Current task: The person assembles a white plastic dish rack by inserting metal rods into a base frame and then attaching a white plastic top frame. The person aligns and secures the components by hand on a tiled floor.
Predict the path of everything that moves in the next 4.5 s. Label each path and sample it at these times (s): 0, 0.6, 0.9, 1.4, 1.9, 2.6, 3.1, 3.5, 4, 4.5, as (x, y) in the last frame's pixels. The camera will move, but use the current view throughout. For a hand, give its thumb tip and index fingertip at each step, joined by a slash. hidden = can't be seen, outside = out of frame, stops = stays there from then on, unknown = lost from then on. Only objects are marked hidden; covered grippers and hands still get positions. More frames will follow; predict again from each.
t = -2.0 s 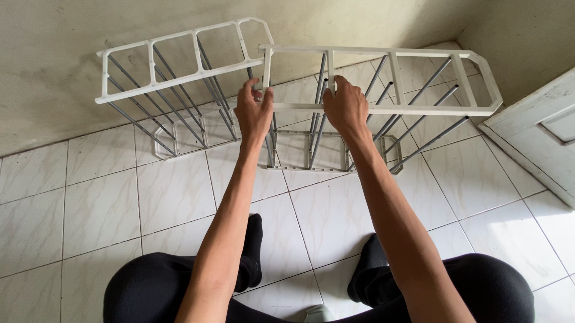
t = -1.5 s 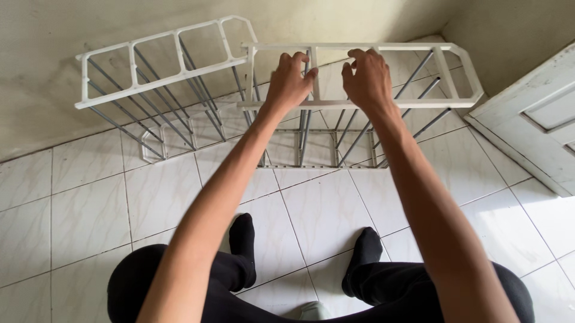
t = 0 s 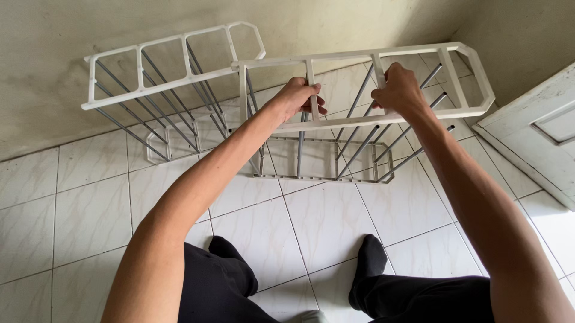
white plastic ladder-shaped top frame: (361, 87) (352, 91) (321, 90) (272, 92) (256, 92) (265, 85) (266, 80) (262, 84) (264, 94) (255, 103)
left hand: (318, 84)/(319, 92) (308, 92)/(305, 97) (278, 90)/(278, 96) (231, 99)/(233, 105) (213, 101)/(219, 107) (218, 96)/(219, 107) (214, 91)/(218, 100) (213, 93)/(216, 101) (221, 95)/(221, 106) (219, 100)/(220, 107)
right hand: (374, 95)/(384, 88) (365, 97)/(375, 86) (336, 94)/(346, 80) (287, 94)/(293, 75) (272, 95)/(275, 74) (268, 81)/(277, 68) (270, 73)/(275, 61) (270, 78)/(276, 68) (277, 88)/(284, 79) (278, 93)/(280, 88)

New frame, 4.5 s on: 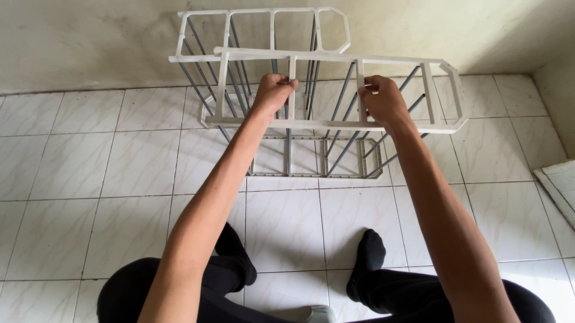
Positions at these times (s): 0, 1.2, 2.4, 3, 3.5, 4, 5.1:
white plastic ladder-shaped top frame: (332, 92) (314, 94) (308, 95) (295, 93) (292, 94) stops
rack base frame with upright grey metal rods: (312, 157) (299, 155) (292, 158) (286, 156) (289, 156) (296, 157) (294, 155)
left hand: (297, 80)/(295, 87) (274, 87)/(276, 91) (268, 89)/(271, 93) (254, 88)/(258, 92) (281, 76)/(273, 68) (320, 82)/(314, 98) (321, 86)/(324, 92)
right hand: (362, 88)/(363, 82) (339, 89)/(339, 85) (331, 89)/(330, 88) (317, 87)/(317, 86) (331, 87)/(328, 77) (403, 78)/(399, 68) (392, 84)/(387, 81)

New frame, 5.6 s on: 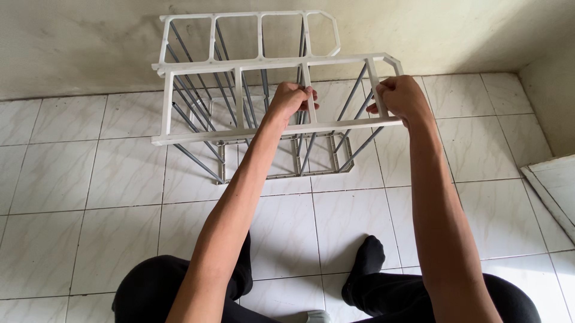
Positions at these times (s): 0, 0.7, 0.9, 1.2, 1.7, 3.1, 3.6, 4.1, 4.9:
white plastic ladder-shaped top frame: (279, 98) (274, 96) (266, 99) (265, 99) (265, 98) (269, 99) (267, 99) (265, 102) (264, 96)
rack base frame with upright grey metal rods: (285, 156) (285, 156) (281, 159) (281, 159) (277, 161) (278, 160) (280, 161) (278, 160) (274, 161)
left hand: (310, 87)/(315, 95) (300, 88)/(303, 96) (295, 91)/(297, 98) (293, 92)/(297, 99) (293, 92)/(297, 97) (297, 94)/(301, 95) (294, 96)/(299, 97) stops
right hand: (379, 86)/(376, 90) (371, 89)/(365, 92) (364, 93)/(360, 101) (362, 93)/(358, 100) (364, 93)/(359, 98) (367, 94)/(362, 97) (366, 93)/(362, 97) (362, 94)/(357, 102) (364, 96)/(358, 101)

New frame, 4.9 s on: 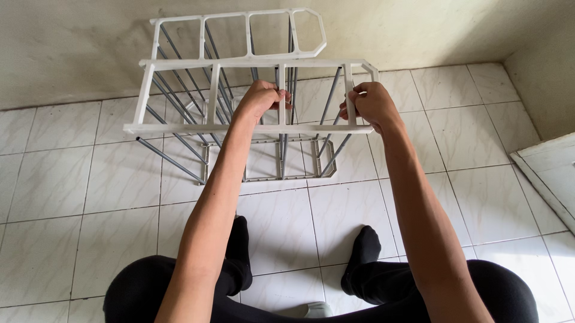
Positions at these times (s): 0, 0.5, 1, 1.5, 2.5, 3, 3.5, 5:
white plastic ladder-shaped top frame: (255, 96) (253, 99) (248, 102) (246, 107) (251, 108) stops
left hand: (284, 92)/(287, 98) (282, 95)/(277, 101) (301, 75)/(298, 57) (307, 75)/(310, 64) (309, 69)/(311, 71) (313, 72)/(314, 71) (309, 72)/(312, 72) (307, 75)/(308, 74)
right hand: (352, 92)/(347, 97) (347, 90)/(344, 97) (346, 95)/(349, 88) (343, 82)/(337, 63) (345, 73)/(338, 67) (338, 80)/(338, 69) (337, 81)/(338, 75) (340, 73)/(332, 69)

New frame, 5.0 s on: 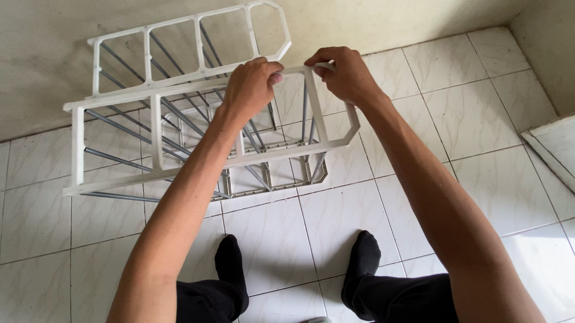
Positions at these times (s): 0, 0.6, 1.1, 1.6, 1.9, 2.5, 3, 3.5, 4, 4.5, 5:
right hand: (318, 70)/(308, 65) (312, 70)/(313, 70) (308, 68)/(312, 69) (305, 70)/(315, 77) (307, 68)/(315, 80) (304, 65)/(311, 80) (307, 64)/(313, 77) (305, 57)/(318, 79) (302, 59)/(314, 75) stops

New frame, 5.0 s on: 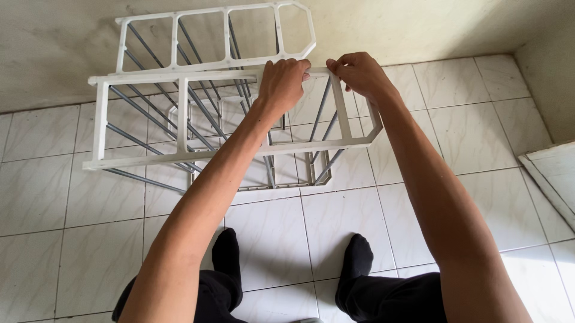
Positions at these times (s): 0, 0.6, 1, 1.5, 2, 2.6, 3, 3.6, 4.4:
left hand: (299, 77)/(302, 78) (329, 121)/(323, 102) (317, 102)/(319, 98) (340, 113)/(346, 108) (338, 119)/(345, 109) (336, 119)/(345, 109) (337, 113)/(348, 108) (356, 98)/(349, 118) (357, 99)/(351, 118)
right hand: (327, 63)/(334, 79) (364, 95)/(352, 71) (370, 112)/(366, 91) (346, 131)/(357, 112) (344, 131)/(355, 113) (344, 132)/(354, 114) (346, 132)/(354, 115) (400, 107)/(390, 103) (387, 120)/(383, 120)

